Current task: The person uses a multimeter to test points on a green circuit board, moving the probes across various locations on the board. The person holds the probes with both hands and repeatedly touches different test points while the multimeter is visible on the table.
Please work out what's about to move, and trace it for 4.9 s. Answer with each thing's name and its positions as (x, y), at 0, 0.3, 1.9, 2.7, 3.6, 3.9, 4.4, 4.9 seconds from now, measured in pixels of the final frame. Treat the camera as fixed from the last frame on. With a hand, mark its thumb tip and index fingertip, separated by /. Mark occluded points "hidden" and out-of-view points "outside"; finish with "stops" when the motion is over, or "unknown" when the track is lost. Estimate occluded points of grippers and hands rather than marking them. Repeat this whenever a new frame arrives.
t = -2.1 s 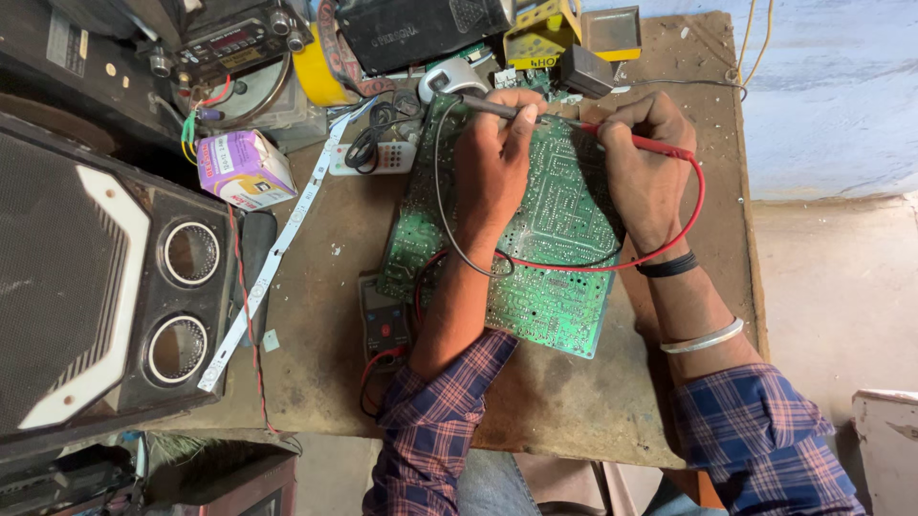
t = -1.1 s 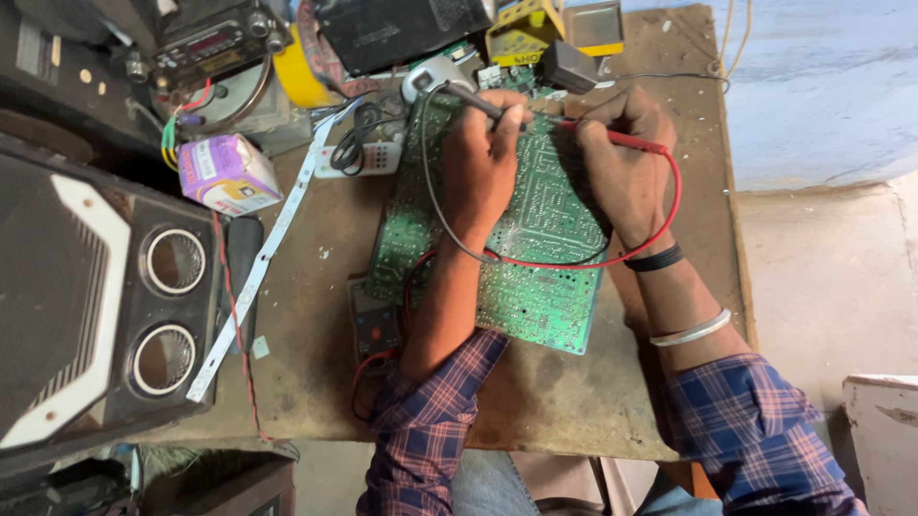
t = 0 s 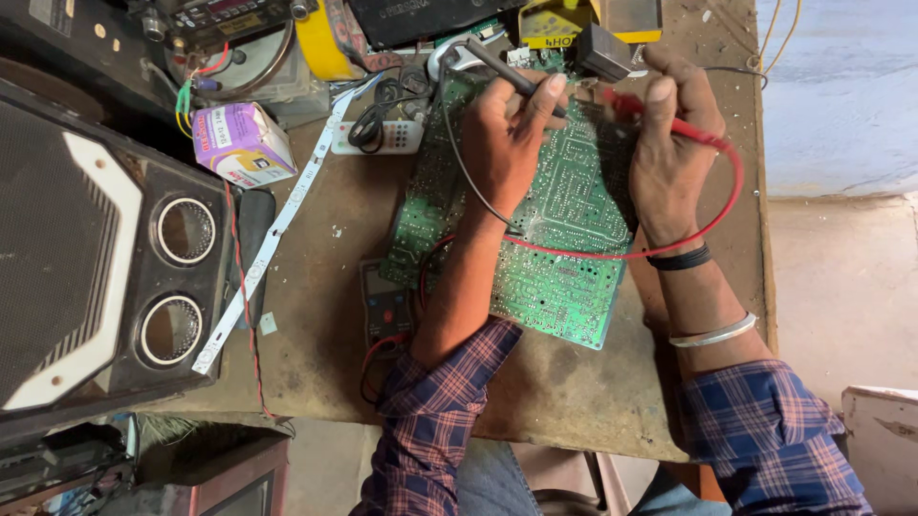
red multimeter probe: (668, 123) (629, 137) hidden (631, 129) (664, 140) (660, 138) (661, 139) (650, 122)
black multimeter probe: (508, 72) (501, 82) (520, 60) (506, 87) (517, 97) (514, 96) (515, 97) (495, 87)
left hand: (557, 81)/(558, 85) (549, 75)/(548, 87) (565, 75)/(568, 77) (549, 91)/(551, 90) (553, 100)/(549, 97) stops
right hand: (662, 77)/(648, 57) (585, 118)/(593, 94) (563, 117)/(566, 104) (591, 115)/(596, 101) (638, 116)/(616, 123) (639, 118)/(614, 121) (638, 118)/(614, 127) (623, 99)/(626, 66)

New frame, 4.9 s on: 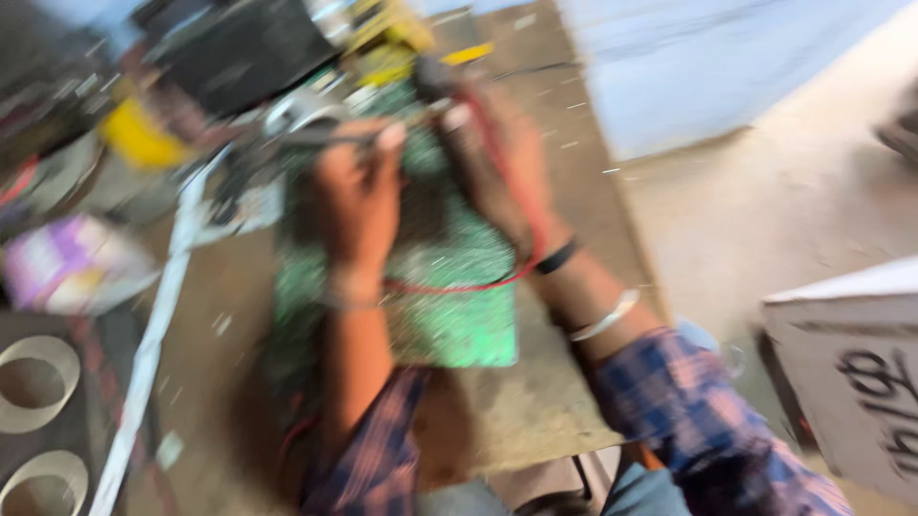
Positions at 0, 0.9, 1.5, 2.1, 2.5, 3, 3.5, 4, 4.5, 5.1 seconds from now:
red multimeter probe: (488, 136) (464, 152) (477, 153) (474, 149) (476, 153) (476, 152) (474, 152) (478, 148) (478, 148) (506, 161)
black multimeter probe: (333, 139) (379, 126) (378, 129) (381, 130) (379, 131) (378, 134) (374, 132) (373, 137) (360, 102) (328, 102)
left hand: (392, 134)/(392, 137) (415, 116)/(407, 121) (418, 119)/(412, 127) (422, 119)/(414, 129) (422, 122)/(410, 129) (423, 122)/(411, 133) (425, 123)/(412, 132) (425, 119)/(407, 150) (414, 121)/(403, 112) (365, 113)/(374, 106)
right hand: (455, 122)/(450, 90) (445, 150)/(435, 125) (450, 152)/(446, 126) (448, 152)/(445, 130) (450, 151)/(446, 131) (448, 152)/(446, 132) (447, 152)/(445, 131) (450, 151)/(448, 128) (446, 149)/(448, 127) (462, 113)/(447, 105)

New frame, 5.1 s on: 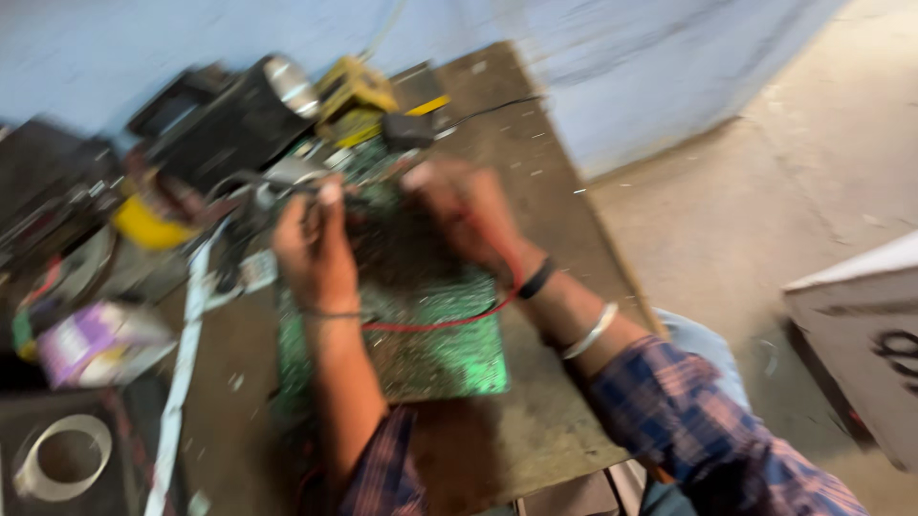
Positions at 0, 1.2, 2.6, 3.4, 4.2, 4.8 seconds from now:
red multimeter probe: (459, 212) (453, 188) (421, 204) (421, 202) (425, 200) (428, 203)
left hand: (326, 193)/(338, 182) (333, 201)/(331, 183) (321, 199)/(320, 186) stops
right hand: (410, 178)/(399, 172) (423, 184)/(418, 188) (392, 205)/(388, 203) (396, 202)/(391, 203) (404, 200)/(395, 201) (398, 201)/(399, 204)

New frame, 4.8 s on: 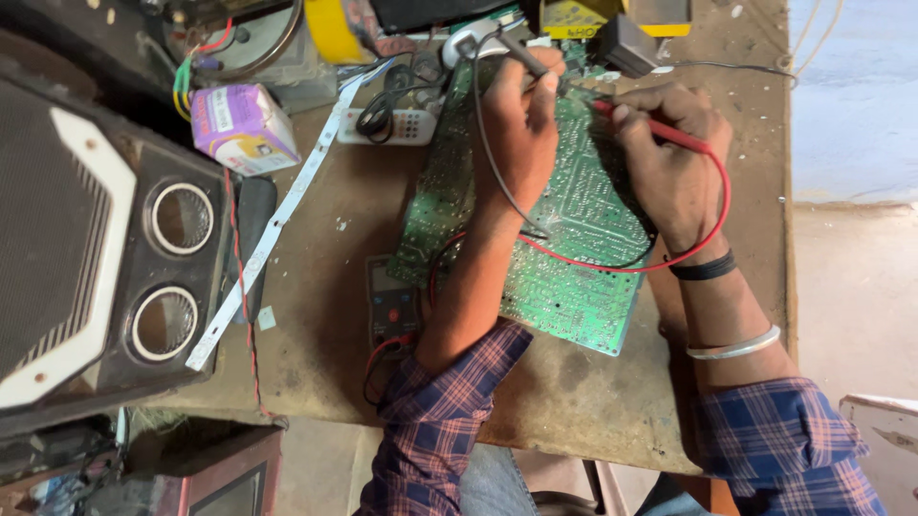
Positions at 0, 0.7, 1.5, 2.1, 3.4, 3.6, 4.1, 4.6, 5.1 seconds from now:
red multimeter probe: (657, 128) (668, 127) (675, 131) (670, 129) (674, 128) stops
right hand: (624, 109)/(619, 114) (643, 126)/(643, 105) (644, 118)/(631, 106) (638, 115)/(626, 99) (644, 113)/(633, 100) stops

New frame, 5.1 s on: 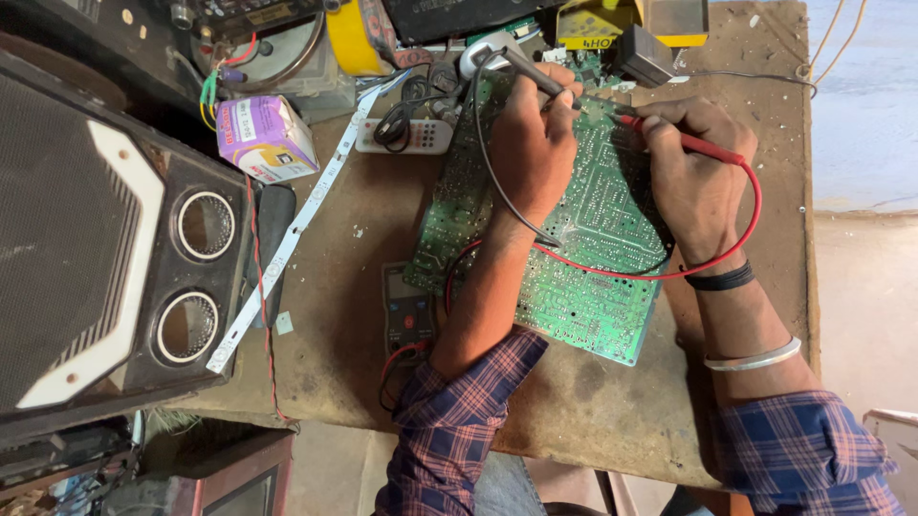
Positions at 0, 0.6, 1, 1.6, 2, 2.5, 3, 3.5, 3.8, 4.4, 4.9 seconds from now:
red multimeter probe: (686, 140) (681, 141) (681, 138) (674, 144) (671, 144) (693, 127) (622, 141) (664, 124) (710, 100) (672, 90) (652, 79)
black multimeter probe: (538, 77) (538, 76) (538, 75) (536, 73) (535, 73) (535, 74) (530, 71) (530, 71) (536, 69) (564, 86) (550, 74)
left hand: (566, 93)/(565, 76) (567, 91)/(566, 73) (566, 91)/(566, 73) (564, 91)/(563, 72) (565, 90)/(564, 73) (565, 91)/(565, 74) (559, 85)/(558, 68) (557, 83)/(559, 70) (567, 94)/(567, 85) (614, 96)/(620, 88) (575, 73)/(579, 66)
right hand: (656, 124)/(644, 116) (654, 123)/(644, 120) (648, 124)/(640, 118) (647, 125)/(634, 121) (643, 126)/(630, 122) (656, 114)/(662, 79) (615, 161)/(595, 132) (645, 140)/(636, 121) (654, 116)/(679, 101) (686, 144)/(682, 97) (723, 115)/(666, 106)

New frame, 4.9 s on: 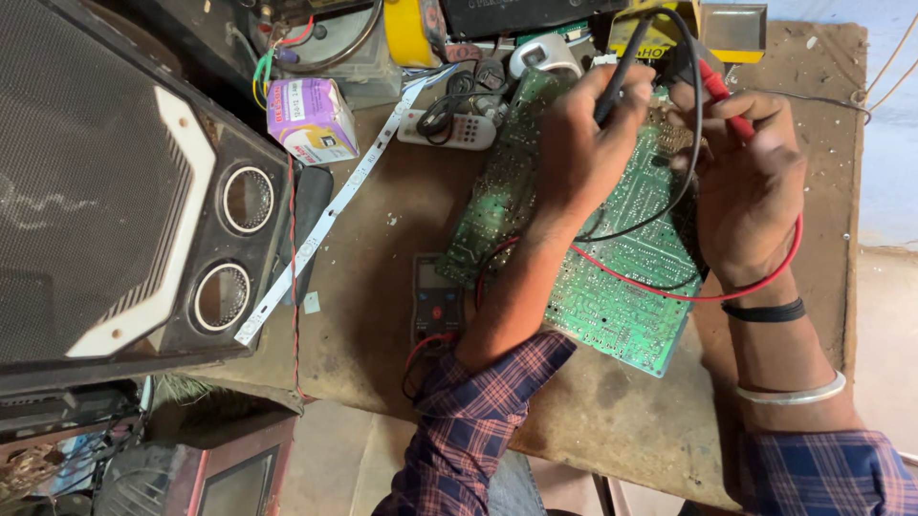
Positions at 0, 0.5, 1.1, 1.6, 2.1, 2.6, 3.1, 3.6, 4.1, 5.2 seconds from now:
red multimeter probe: (721, 97) (766, 142) (737, 164) (740, 161) (740, 164) (726, 164) stops
black multimeter probe: (615, 83) (538, 83) (572, 101) (582, 91) (597, 94) stops
left hand: (642, 84)/(645, 78) (570, 63)/(594, 54) (608, 78)/(603, 56) (627, 78)/(606, 88) (642, 85)/(629, 94) (638, 82)/(625, 88) stops
right hand: (792, 140)/(731, 126) (765, 128)/(751, 114) (734, 147)/(707, 134) (735, 146)/(711, 133) (744, 146)/(715, 136) (721, 144)/(698, 129) (713, 140)/(693, 125) stops

